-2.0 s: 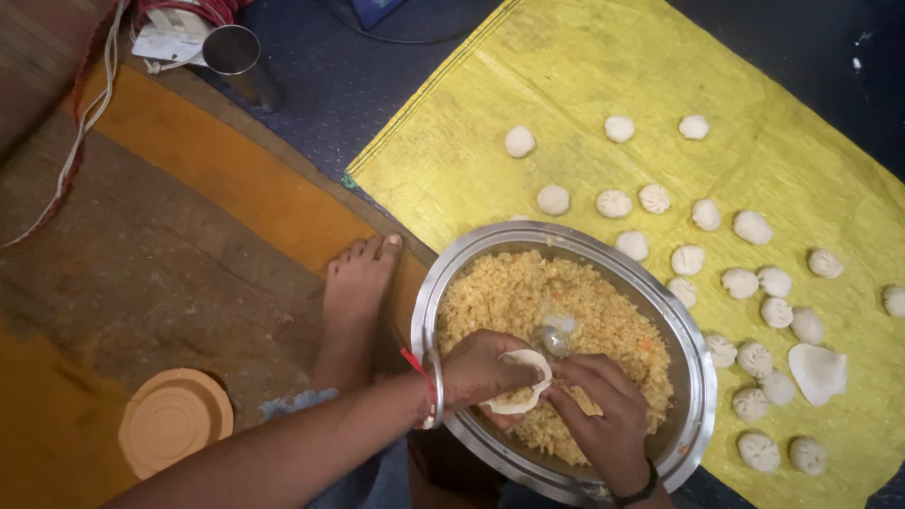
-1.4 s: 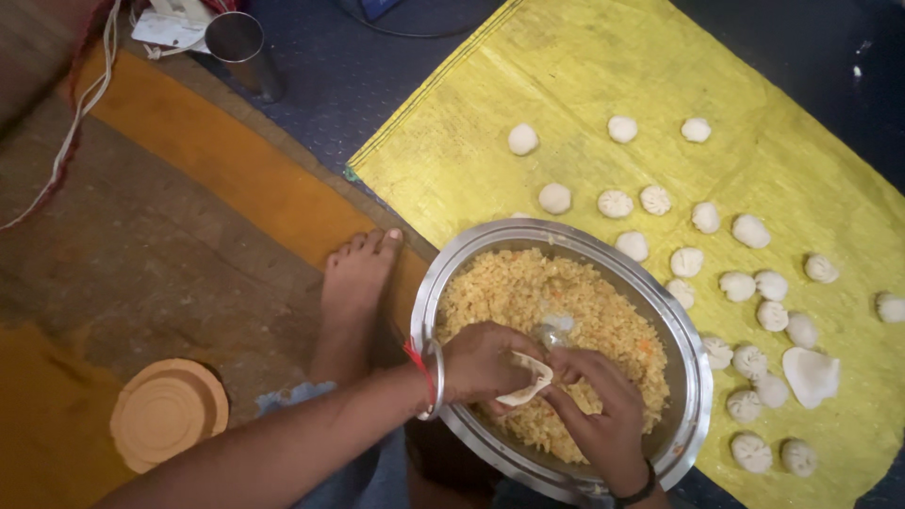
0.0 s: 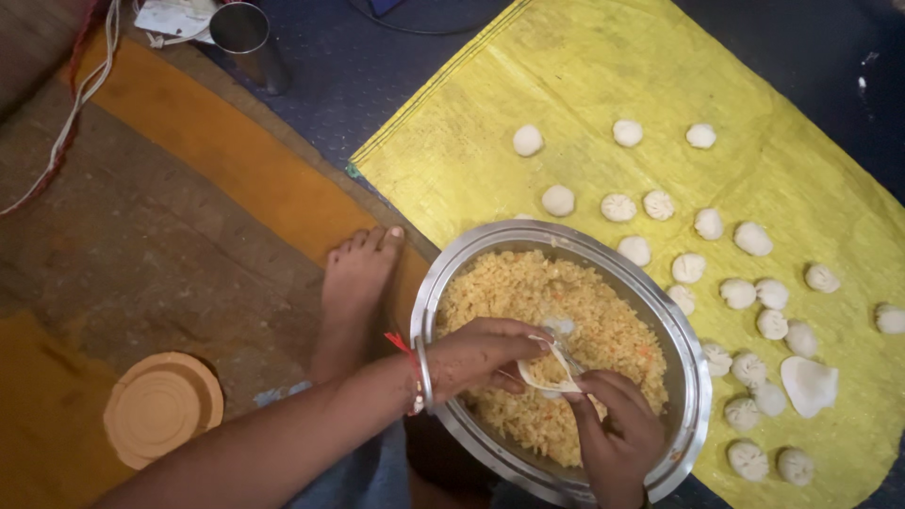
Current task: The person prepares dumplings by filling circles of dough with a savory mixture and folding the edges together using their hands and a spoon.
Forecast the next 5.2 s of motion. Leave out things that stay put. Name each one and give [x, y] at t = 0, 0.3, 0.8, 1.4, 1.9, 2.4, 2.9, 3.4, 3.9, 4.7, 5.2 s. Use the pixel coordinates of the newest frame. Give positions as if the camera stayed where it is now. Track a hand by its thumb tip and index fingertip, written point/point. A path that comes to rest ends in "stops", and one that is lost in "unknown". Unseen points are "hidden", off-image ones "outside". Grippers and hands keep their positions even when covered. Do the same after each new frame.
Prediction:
white dough dumpling: [549, 369] [546, 370] [551, 380] [550, 374] [543, 377] [531, 374] [543, 371] [539, 371] [542, 370] [542, 387] [551, 384]
left hand: [543, 345]/[553, 346] [546, 351]/[565, 353] [543, 373]/[567, 365] [546, 364]/[557, 354] [544, 367]/[553, 364] [527, 366]/[543, 364] [533, 369]/[546, 360] [535, 366]/[550, 357] [545, 374]/[553, 364] [556, 368]/[558, 373] [562, 367]/[570, 372]
right hand: [569, 390]/[580, 378] [567, 391]/[575, 380] [552, 392]/[572, 370] [545, 388]/[563, 365] [551, 388]/[556, 381] [532, 393]/[542, 381] [543, 387]/[557, 384] [533, 386]/[546, 376] [537, 387]/[550, 370] [538, 407]/[565, 388] [555, 394]/[577, 382]

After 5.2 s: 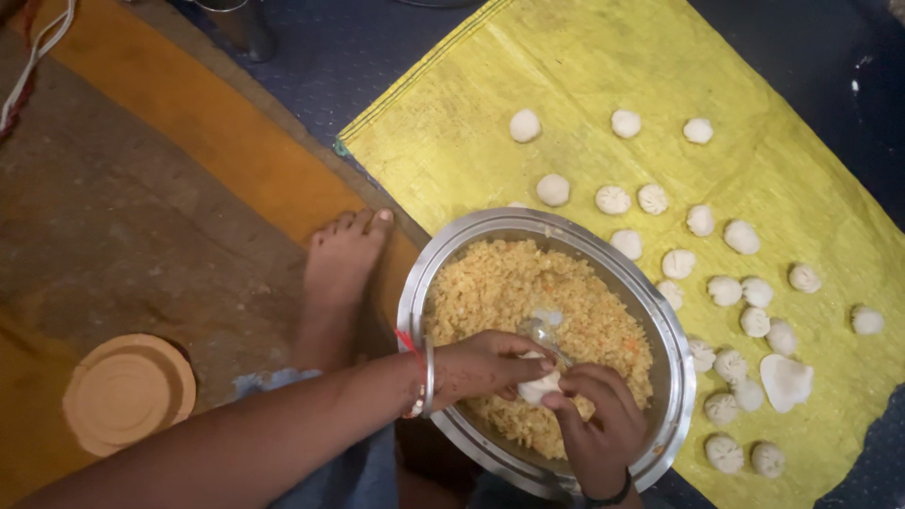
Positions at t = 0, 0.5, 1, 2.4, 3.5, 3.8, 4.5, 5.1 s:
white dough dumpling: [539, 382] [533, 372] [529, 391] [548, 381] [574, 319] [516, 193] [495, 195] [495, 195]
white dough wrapper / dumpling: [786, 382] [786, 382] [786, 382] [786, 382] [786, 382] [786, 382] [786, 382] [830, 411]
left hand: [552, 365]/[558, 370] [547, 361]/[558, 360] [545, 364]/[551, 376] [529, 427]/[566, 366] [460, 385]/[478, 376] [449, 388]/[469, 371] [444, 387]/[455, 371] [449, 377]/[467, 367]
right hand: [543, 392]/[565, 382] [550, 388]/[560, 377] [541, 393]/[555, 386] [585, 372]/[531, 366] [571, 308]/[564, 293] [507, 200]/[515, 173] [760, 411]/[764, 411] [864, 423]/[854, 419]

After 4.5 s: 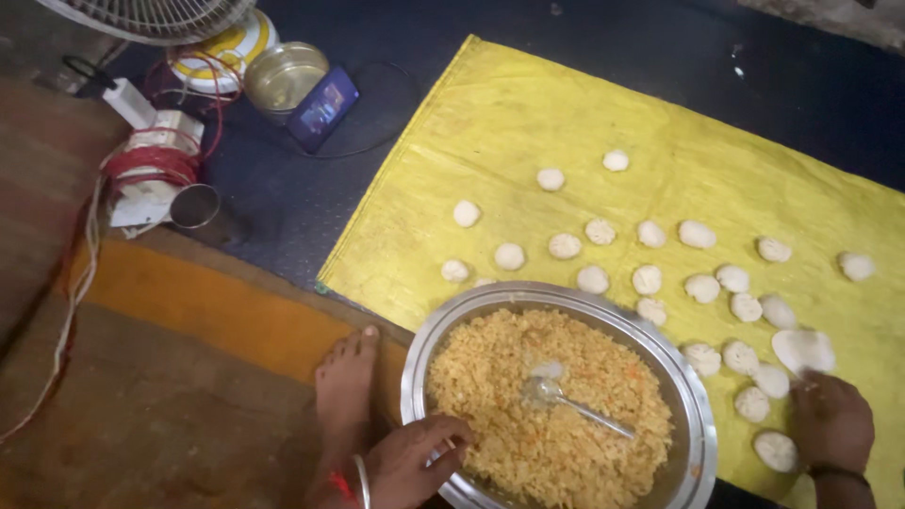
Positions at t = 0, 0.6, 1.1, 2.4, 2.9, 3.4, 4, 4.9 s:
white dough wrapper / dumpling: [803, 351] [842, 356] [576, 455] [513, 425] [544, 422] [485, 427] [454, 403] [433, 396]
metal spoon: [574, 404] [574, 404] [574, 404] [574, 404] [574, 404] [574, 404] [558, 403] [556, 388]
left hand: [459, 458]/[465, 438] [465, 447]/[479, 431] [492, 434]/[501, 427] [492, 410]/[509, 418] [491, 411]/[502, 407] [481, 402]/[495, 405] [439, 373]/[466, 369] [416, 367]/[441, 357]
right hand: [793, 378]/[798, 376] [882, 356]/[873, 356] [586, 415]/[594, 416] [560, 415]/[552, 413] [578, 403]/[559, 393] [530, 464]/[514, 443] [569, 418]/[570, 409] [566, 397]/[569, 393]

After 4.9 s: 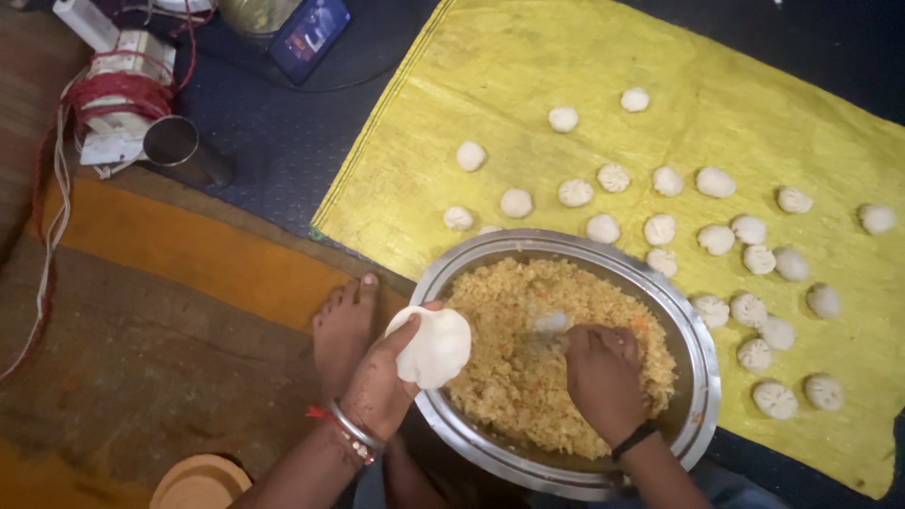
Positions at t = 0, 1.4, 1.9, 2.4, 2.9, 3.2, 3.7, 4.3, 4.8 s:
white dough wrapper / dumpling: [431, 346] [425, 346] [443, 340] [459, 329] [451, 332] [455, 340] [490, 382] [492, 374] [499, 379]
metal spoon: [559, 339] [518, 329] [517, 337] [479, 352] [555, 320] [552, 351] stops
left hand: [414, 317]/[440, 307] [414, 323]/[428, 326] [427, 313]/[453, 312] [422, 302]/[454, 300] [426, 301]/[456, 298] [447, 313]/[467, 308] [499, 360]/[514, 365] [504, 364]/[506, 351] [502, 363]/[512, 358]
right hand: [569, 348]/[571, 345] [535, 351]/[519, 327] [542, 368]/[526, 332] [509, 405]/[491, 364] [582, 367]/[568, 325] [571, 380]/[560, 347] [526, 393]/[523, 358] [531, 383]/[534, 363] [539, 384]/[539, 372]

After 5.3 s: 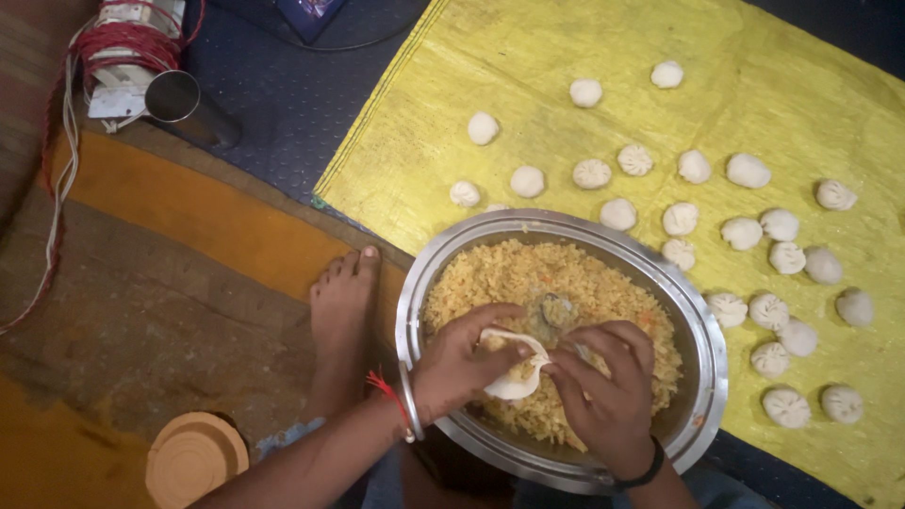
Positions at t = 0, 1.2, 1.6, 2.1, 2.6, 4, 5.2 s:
white dough wrapper / dumpling: [515, 363] [520, 369] [520, 373] [520, 348] [520, 356] [538, 362] [539, 357]
left hand: [526, 349]/[527, 321] [522, 366]/[539, 350] [526, 360]/[530, 339] [527, 348]/[538, 350] [529, 357]/[546, 345] [534, 373]/[542, 357] [541, 334]/[558, 334]
right hand: [545, 366]/[553, 352] [531, 383]/[556, 365] [540, 383]/[558, 375] [539, 379]/[557, 362] [539, 373]/[551, 350] [533, 378]/[552, 359] [537, 381]/[557, 370]

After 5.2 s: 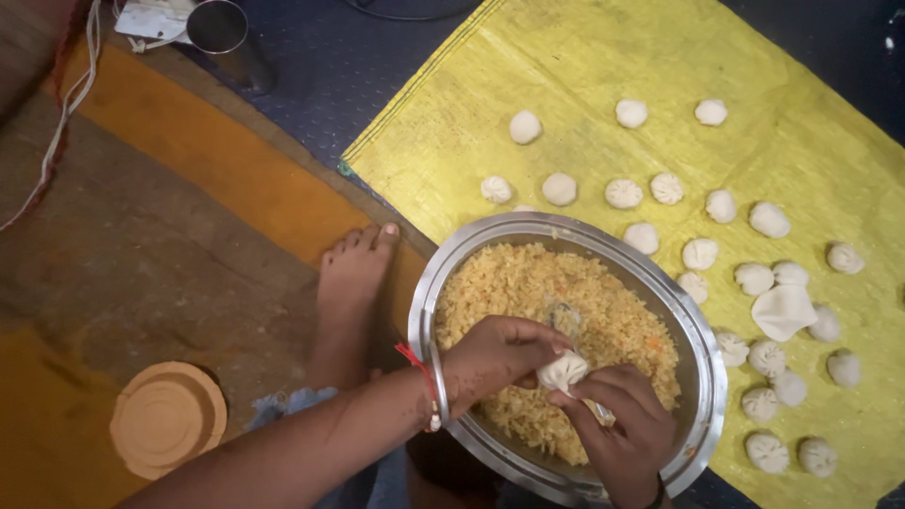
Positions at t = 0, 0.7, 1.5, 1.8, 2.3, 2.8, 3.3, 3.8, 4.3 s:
white dough wrapper / dumpling: [563, 372] [568, 366] [554, 368] [571, 364] outside [864, 422] stops
white dough wrapper: [783, 311] [783, 311] [783, 311] [783, 311] [783, 311] [796, 304] [765, 317] [485, 363] [512, 368]
left hand: [559, 349]/[572, 351] [567, 366]/[567, 356] [551, 384]/[557, 360] [544, 373]/[525, 314] [465, 327]/[481, 309] [447, 327]/[461, 316] [461, 333]/[474, 327] [501, 339]/[505, 325] [512, 373]/[522, 327]
right hand: [551, 395]/[575, 387] [581, 380]/[614, 364] [557, 388]/[555, 358] [560, 378]/[554, 353] outside [794, 317]/[806, 322] [784, 314]/[797, 303] [526, 358]/[510, 346] [551, 353]/[533, 346]

